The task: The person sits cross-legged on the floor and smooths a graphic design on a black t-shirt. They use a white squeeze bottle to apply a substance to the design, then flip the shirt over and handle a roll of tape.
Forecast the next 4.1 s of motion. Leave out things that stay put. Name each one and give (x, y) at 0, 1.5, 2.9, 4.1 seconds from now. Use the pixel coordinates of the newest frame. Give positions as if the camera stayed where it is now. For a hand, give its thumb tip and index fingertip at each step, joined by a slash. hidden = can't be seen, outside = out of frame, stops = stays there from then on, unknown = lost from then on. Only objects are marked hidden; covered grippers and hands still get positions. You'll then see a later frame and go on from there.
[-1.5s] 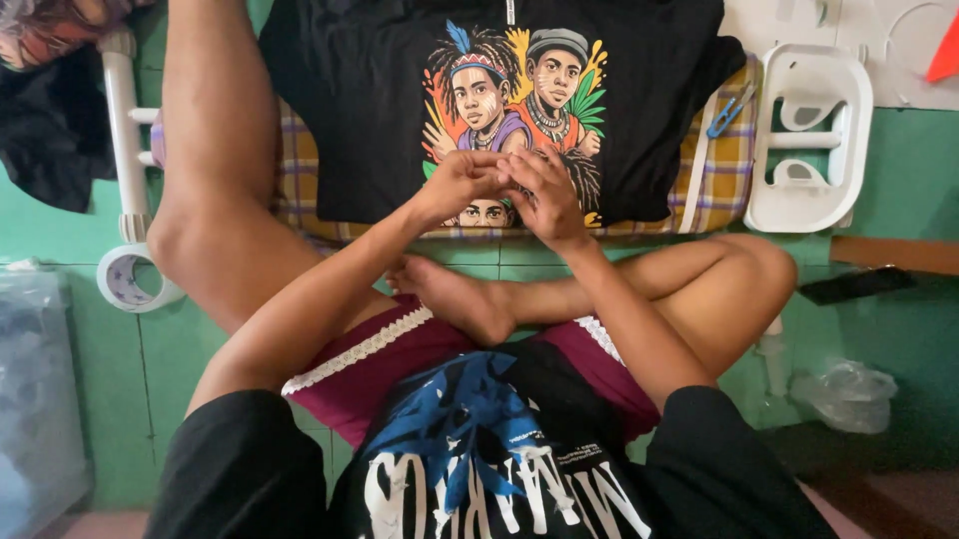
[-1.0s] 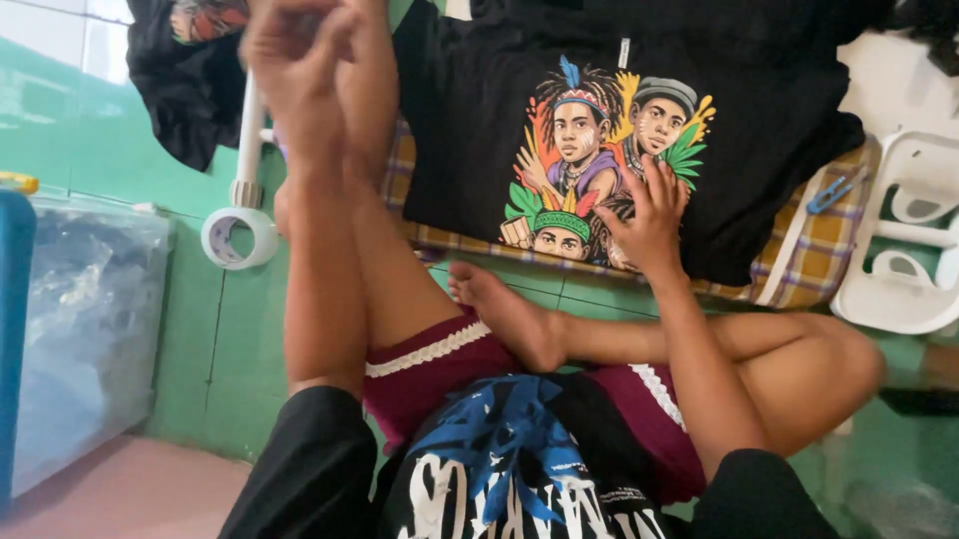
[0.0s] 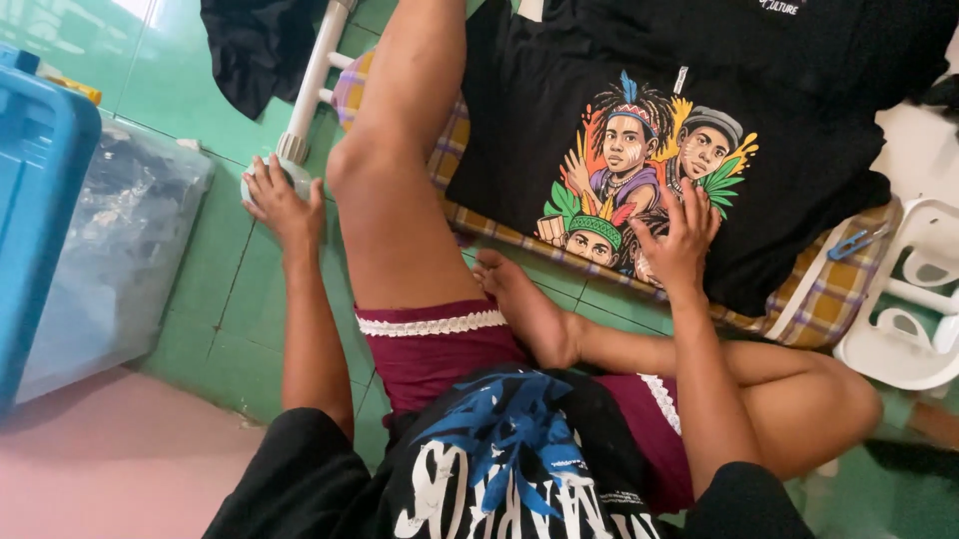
left hand: (319, 185)/(273, 157) (472, 143)/(473, 146) (658, 185)/(663, 180) (644, 219)/(641, 148)
right hand: (629, 218)/(661, 186) (645, 228)/(666, 195) (681, 181)/(677, 179) (826, 469)/(847, 456)

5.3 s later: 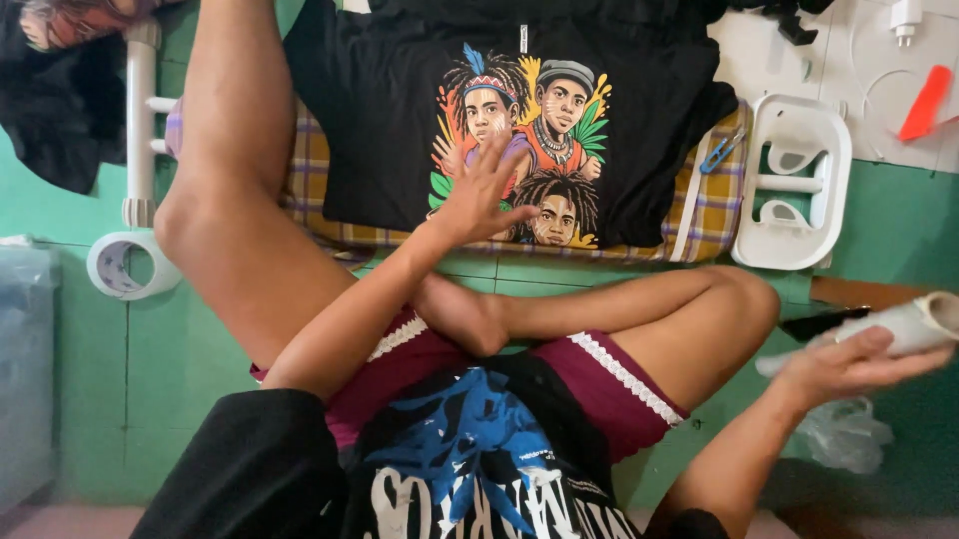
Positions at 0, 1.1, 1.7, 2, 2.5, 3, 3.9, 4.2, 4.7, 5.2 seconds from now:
white syringe-like applicator wrapped in tape: (892, 329) (463, 59) (401, 60) (421, 6) (415, 66) (405, 167) (397, 179) (395, 78) (560, 57) (760, 91)
left hand: (545, 214)/(528, 147) (456, 239)/(445, 164) (453, 260)/(457, 182) (459, 230)/(439, 155) (431, 234)/(402, 160) (402, 253)/(395, 211) (406, 278)/(398, 211) (411, 287)/(401, 214) (550, 265)/(564, 220) (663, 254)/(679, 239)
right hand: (893, 331)/(957, 348) (487, 117)/(497, 85) (456, 96)/(454, 85) (470, 59)/(473, 56) (465, 93)/(464, 84) (459, 175)/(451, 163) (454, 178)/(438, 166) (451, 92)/(441, 80) (640, 134)/(639, 125) (719, 142)/(726, 130)

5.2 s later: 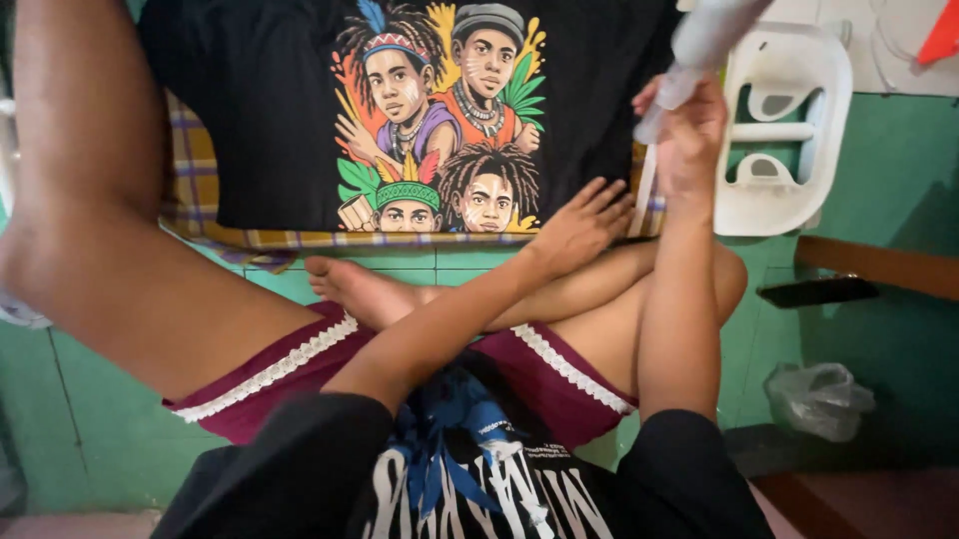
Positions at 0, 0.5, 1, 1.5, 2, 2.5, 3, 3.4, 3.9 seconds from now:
white syringe-like applicator wrapped in tape: (704, 37) (585, 182) (616, 60) (596, 93) (599, 143) (600, 58) (591, 133) (615, 52) (595, 85)
left hand: (615, 232)/(634, 212) (637, 249)/(664, 226) (630, 242)/(647, 232) (635, 246)/(648, 238) (631, 246)/(650, 238) (629, 247)/(647, 236) stops
right hand: (662, 105)/(672, 86) (635, 185)/(625, 167) (656, 96)/(664, 71) (641, 117)/(645, 95) (641, 154)/(642, 139) (639, 95)/(650, 69) (635, 145)/(637, 131) (647, 95)/(662, 71) (636, 111)/(640, 86)

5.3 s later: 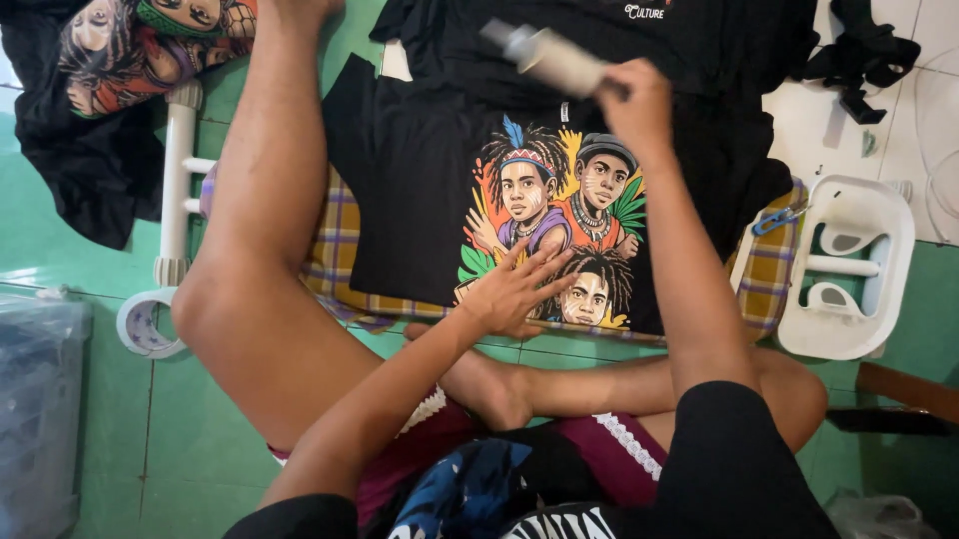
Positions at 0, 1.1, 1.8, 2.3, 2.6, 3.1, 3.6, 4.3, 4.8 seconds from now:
black t-shirt with four-face Papuan print: (547, 210) (547, 210) (547, 210) (550, 219) (549, 219) (556, 222) (601, 353) (544, 238) (540, 257)
white syringe-like applicator wrapped in tape: (560, 63) (911, 407) hidden hidden hidden hidden hidden hidden hidden
left hand: (546, 335)/(581, 276) (550, 342)/(575, 267) (436, 310)/(445, 267) (396, 289)/(394, 268) (390, 266)/(386, 261) (354, 249)/(363, 250) (262, 236)/(269, 229) (383, 115)/(386, 117) (508, 199)/(526, 171)
right hand: (597, 86)/(595, 69) (851, 439)/(878, 434) (471, 400)/(457, 389) (636, 365)/(659, 321) (662, 337)/(665, 315) (756, 343)/(750, 335) outside (769, 177)/(753, 174) (582, 203)/(607, 161)

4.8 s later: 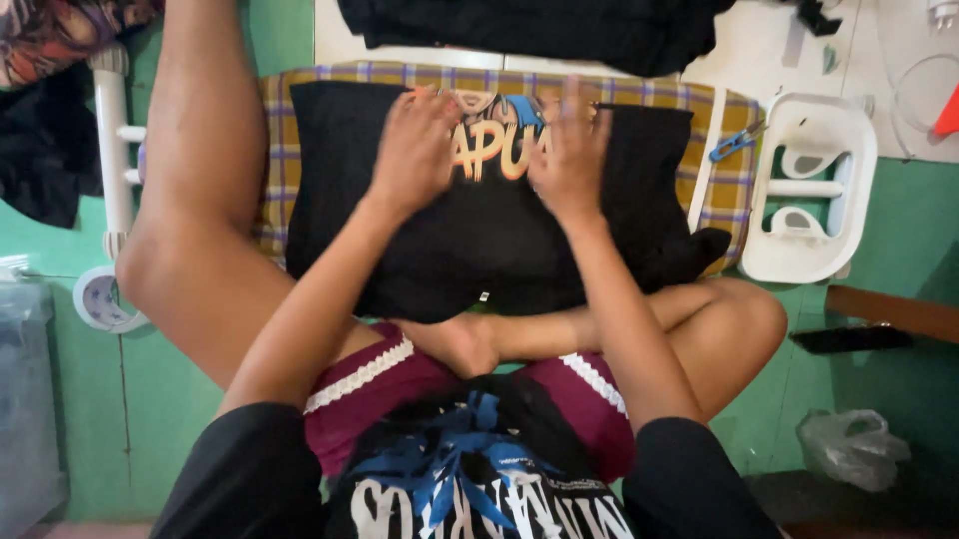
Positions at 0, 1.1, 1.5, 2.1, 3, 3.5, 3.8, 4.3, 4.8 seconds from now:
roll of clear tape: (108, 298) (108, 298) (122, 304) (207, 117) (511, 121) (511, 125) (488, 149) (482, 156) (465, 135)
left hand: (446, 141)/(461, 108) (90, 298)/(89, 272) (180, 300)/(96, 299) (228, 152)/(189, 143) (491, 156)/(473, 103) (477, 148)/(467, 116) (469, 166)/(460, 120) (472, 174)/(486, 141) (432, 136)/(438, 110)
right hand: (527, 140)/(546, 91) (505, 177)/(533, 126) (504, 182)/(527, 136) (538, 197)/(542, 153) (523, 168)/(554, 93) (499, 178)/(562, 107) (519, 169)/(548, 105) (538, 137)/(540, 141) (631, 118)/(674, 77)

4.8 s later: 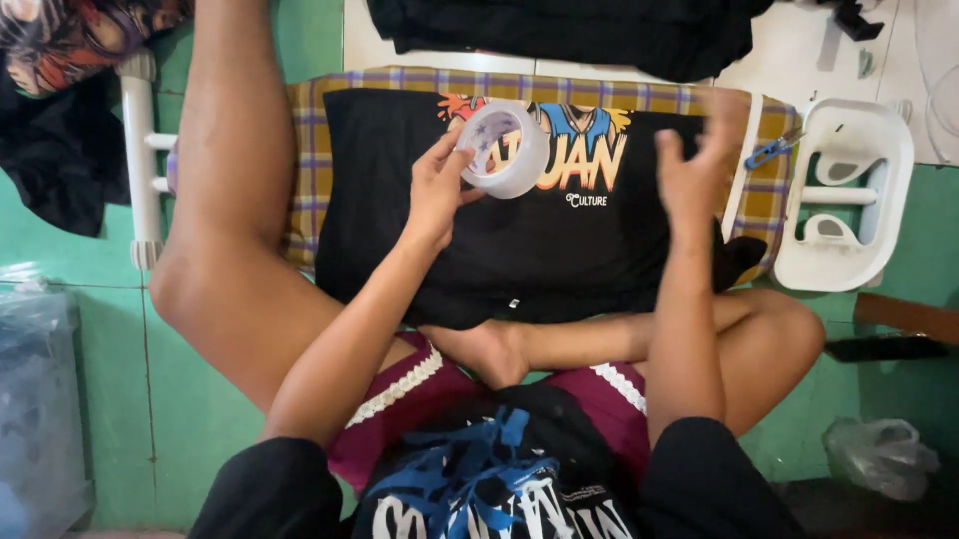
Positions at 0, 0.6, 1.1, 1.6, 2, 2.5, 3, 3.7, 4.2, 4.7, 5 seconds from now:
roll of clear tape: (502, 150) (514, 162) (496, 159) (530, 182) (538, 189) (529, 186) (530, 180) (524, 171) (508, 166) stops
left hand: (468, 151)/(473, 125) (480, 159)/(483, 138) (489, 156)/(520, 166) (509, 177)/(524, 183) (514, 192)/(521, 178) (505, 184)/(514, 168) (502, 170)/(523, 166) (519, 178)/(502, 118) (498, 158)/(492, 123) (492, 157)/(492, 122) (506, 163)/(500, 126)
right hand: (666, 134)/(713, 94) (622, 134)/(600, 154) (598, 152)/(614, 117) (556, 171)/(555, 136) (568, 174)/(567, 171) (546, 217)/(565, 134) (514, 236)/(573, 126) (555, 187)/(540, 162) (525, 187)/(517, 178) (526, 193)/(513, 181) (542, 189)/(520, 182)

